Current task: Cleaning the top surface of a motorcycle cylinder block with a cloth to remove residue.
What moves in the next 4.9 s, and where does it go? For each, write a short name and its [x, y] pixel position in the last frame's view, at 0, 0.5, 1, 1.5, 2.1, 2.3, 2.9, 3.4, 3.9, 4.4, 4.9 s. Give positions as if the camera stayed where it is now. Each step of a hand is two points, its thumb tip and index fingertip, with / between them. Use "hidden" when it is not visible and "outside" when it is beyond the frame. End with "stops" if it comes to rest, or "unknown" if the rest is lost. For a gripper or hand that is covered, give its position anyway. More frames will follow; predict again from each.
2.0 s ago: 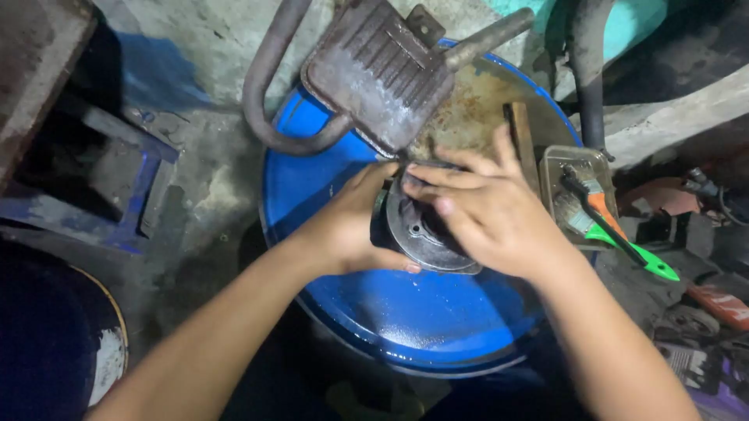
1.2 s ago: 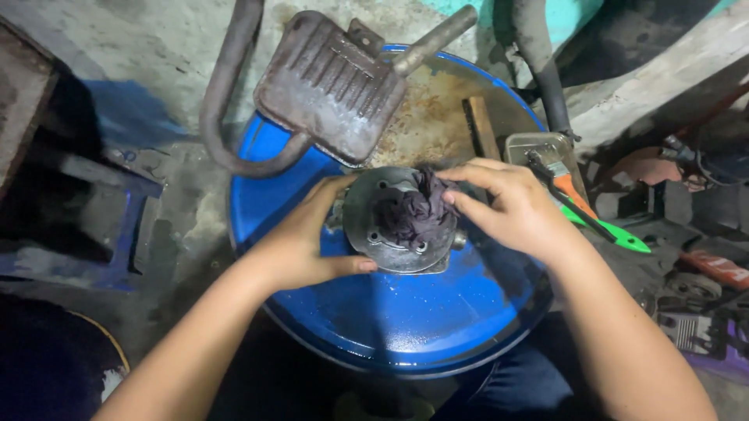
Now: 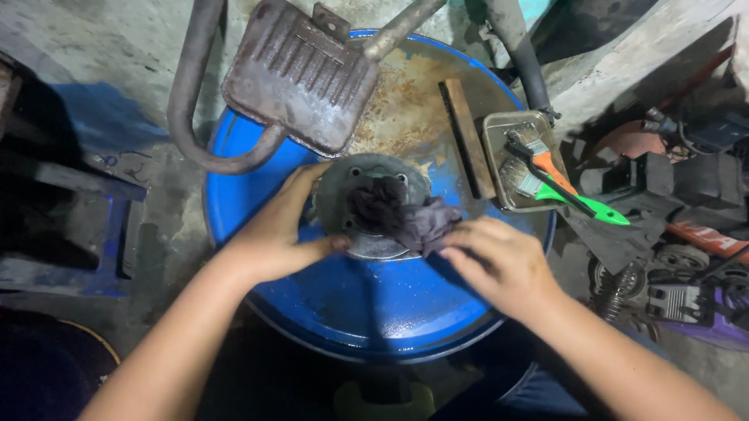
dark purple cloth: [404, 218] [400, 229] [372, 227] [394, 223] [401, 224] [399, 227] [402, 222] [394, 230] [398, 228] [397, 228] [401, 222]
left hand: [353, 243]/[340, 163] [347, 227]/[339, 162] [327, 207]/[331, 164] [342, 218]/[333, 162] [349, 227]/[336, 165] [349, 233]/[333, 165] [347, 223]/[331, 166] [339, 221]/[330, 164] [323, 196]/[334, 166] [334, 185]/[341, 157] [327, 191]/[334, 166]
right hand: [443, 255]/[443, 245] [422, 280]/[427, 274] [368, 291]/[348, 276] [410, 273]/[441, 271] [439, 279]/[434, 267] [433, 294]/[431, 283] [440, 253]/[443, 214] [431, 281]/[437, 231] [449, 236]/[464, 170] [439, 218]/[441, 217] [435, 200]/[432, 197]

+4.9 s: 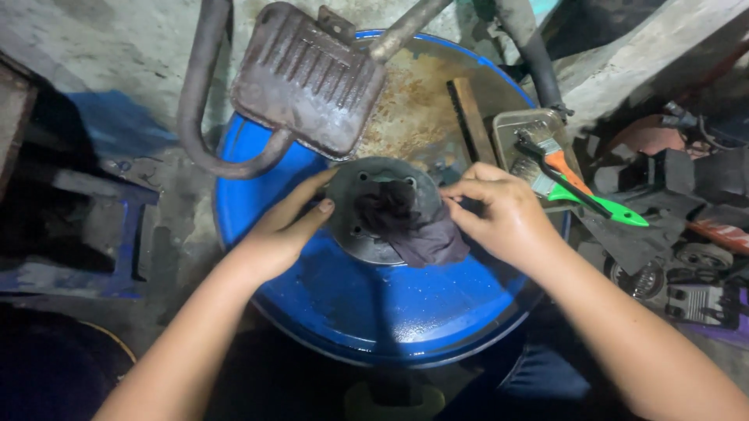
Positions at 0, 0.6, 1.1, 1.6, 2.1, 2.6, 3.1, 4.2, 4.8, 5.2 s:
dark purple cloth: [410, 225] [405, 226] [406, 229] [407, 229] [405, 230] [404, 228] [400, 232] [401, 229] [406, 238] [425, 231]
right hand: [444, 202]/[440, 199] [450, 221]/[449, 219] [452, 244]/[452, 217] [452, 211]/[444, 204] [446, 240]/[437, 215] [452, 244]/[454, 241] [460, 244]/[446, 235] [459, 225]/[459, 185] [465, 251]/[469, 249] [525, 209]/[525, 199]

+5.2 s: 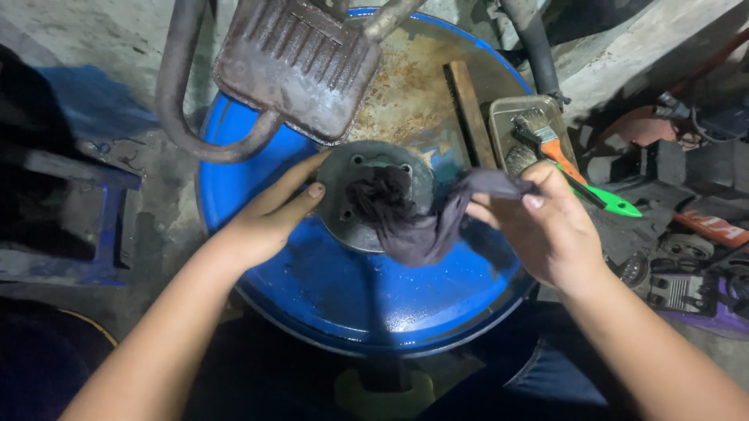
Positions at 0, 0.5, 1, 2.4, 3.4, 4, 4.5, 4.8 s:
dark purple cloth: [419, 220] [406, 214] [412, 214] [396, 225] [395, 222] [404, 205] stops
left hand: [335, 176]/[342, 148] [334, 178]/[344, 148] [333, 177]/[341, 148] [331, 184]/[341, 153] [336, 185]/[345, 154] [442, 293]/[440, 230] [430, 250]/[432, 228] [426, 249]/[429, 226]
right hand: [523, 198]/[523, 188] [442, 242]/[441, 182] [468, 222]/[469, 217] [426, 272]/[426, 273] [453, 254]/[454, 255] [461, 252]/[457, 249] [449, 248]/[446, 237] [433, 257]/[434, 241]

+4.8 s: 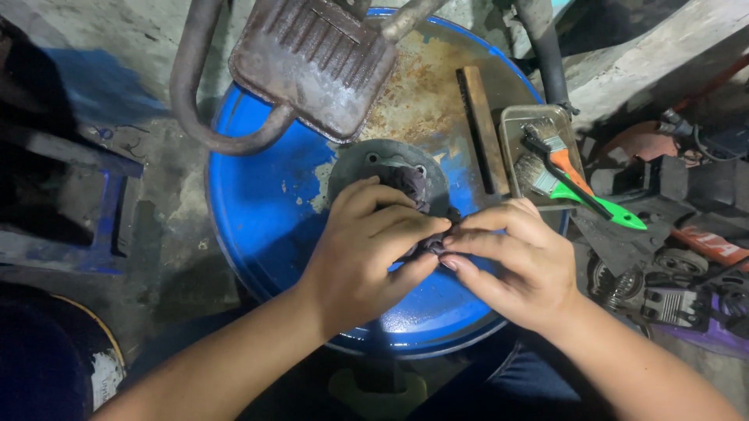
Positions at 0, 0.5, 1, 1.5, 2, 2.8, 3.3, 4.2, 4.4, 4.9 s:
right hand: [445, 259]/[447, 242] [447, 262]/[443, 248] [432, 283]/[452, 245] [442, 257]/[453, 243] [452, 248]/[457, 245] [442, 244]/[462, 245] [457, 242]/[468, 245] [449, 250]/[461, 246] stops

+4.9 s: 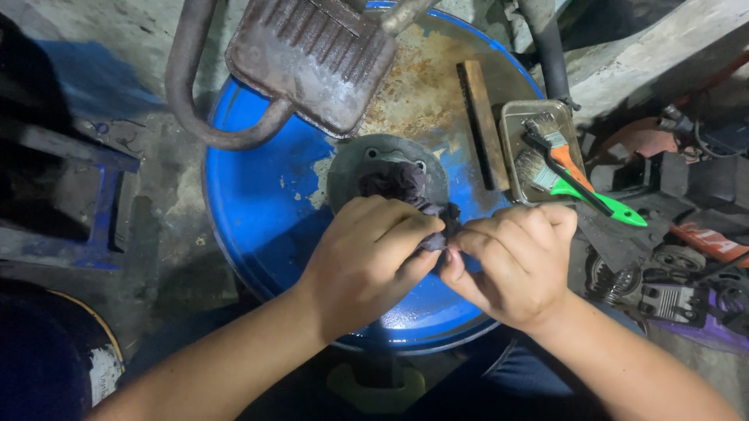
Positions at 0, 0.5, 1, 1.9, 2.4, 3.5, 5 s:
left hand: [437, 242]/[437, 227] [437, 241]/[435, 227] [435, 241]/[437, 226] [437, 240]/[436, 228] [444, 248]/[439, 231] [446, 247]/[434, 250] [380, 174]/[371, 169]
right hand: [448, 245]/[463, 244] [448, 248]/[465, 241] [447, 243]/[464, 242] [446, 241]/[461, 242] [462, 234]/[475, 241] [483, 223]/[497, 230] [513, 191]/[509, 187]

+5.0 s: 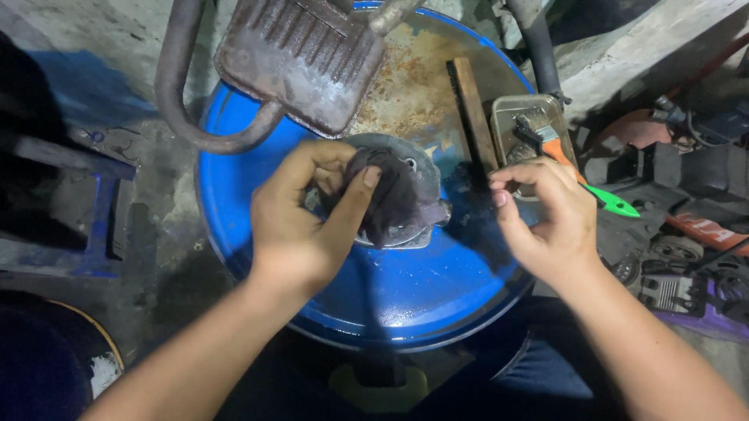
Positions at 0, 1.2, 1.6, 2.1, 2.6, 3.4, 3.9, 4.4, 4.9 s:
dark purple cloth: [386, 194] [460, 173] [445, 181] [437, 197] [416, 171] [409, 188] stops
left hand: [368, 174]/[359, 168] [414, 188]/[418, 159] [424, 192]/[425, 162] [428, 222]/[425, 211] [373, 163]/[397, 155] [424, 245]/[402, 155] [419, 254]/[401, 152] [417, 248]/[403, 153] [406, 245]/[407, 157]
right hand: [503, 187]/[499, 183] [555, 139]/[551, 151] [494, 139]/[493, 135] [452, 207]/[438, 173] [459, 164]/[465, 156] [460, 221]/[437, 176] [460, 192]/[426, 156] [471, 207]/[437, 177] [470, 218]/[438, 188]

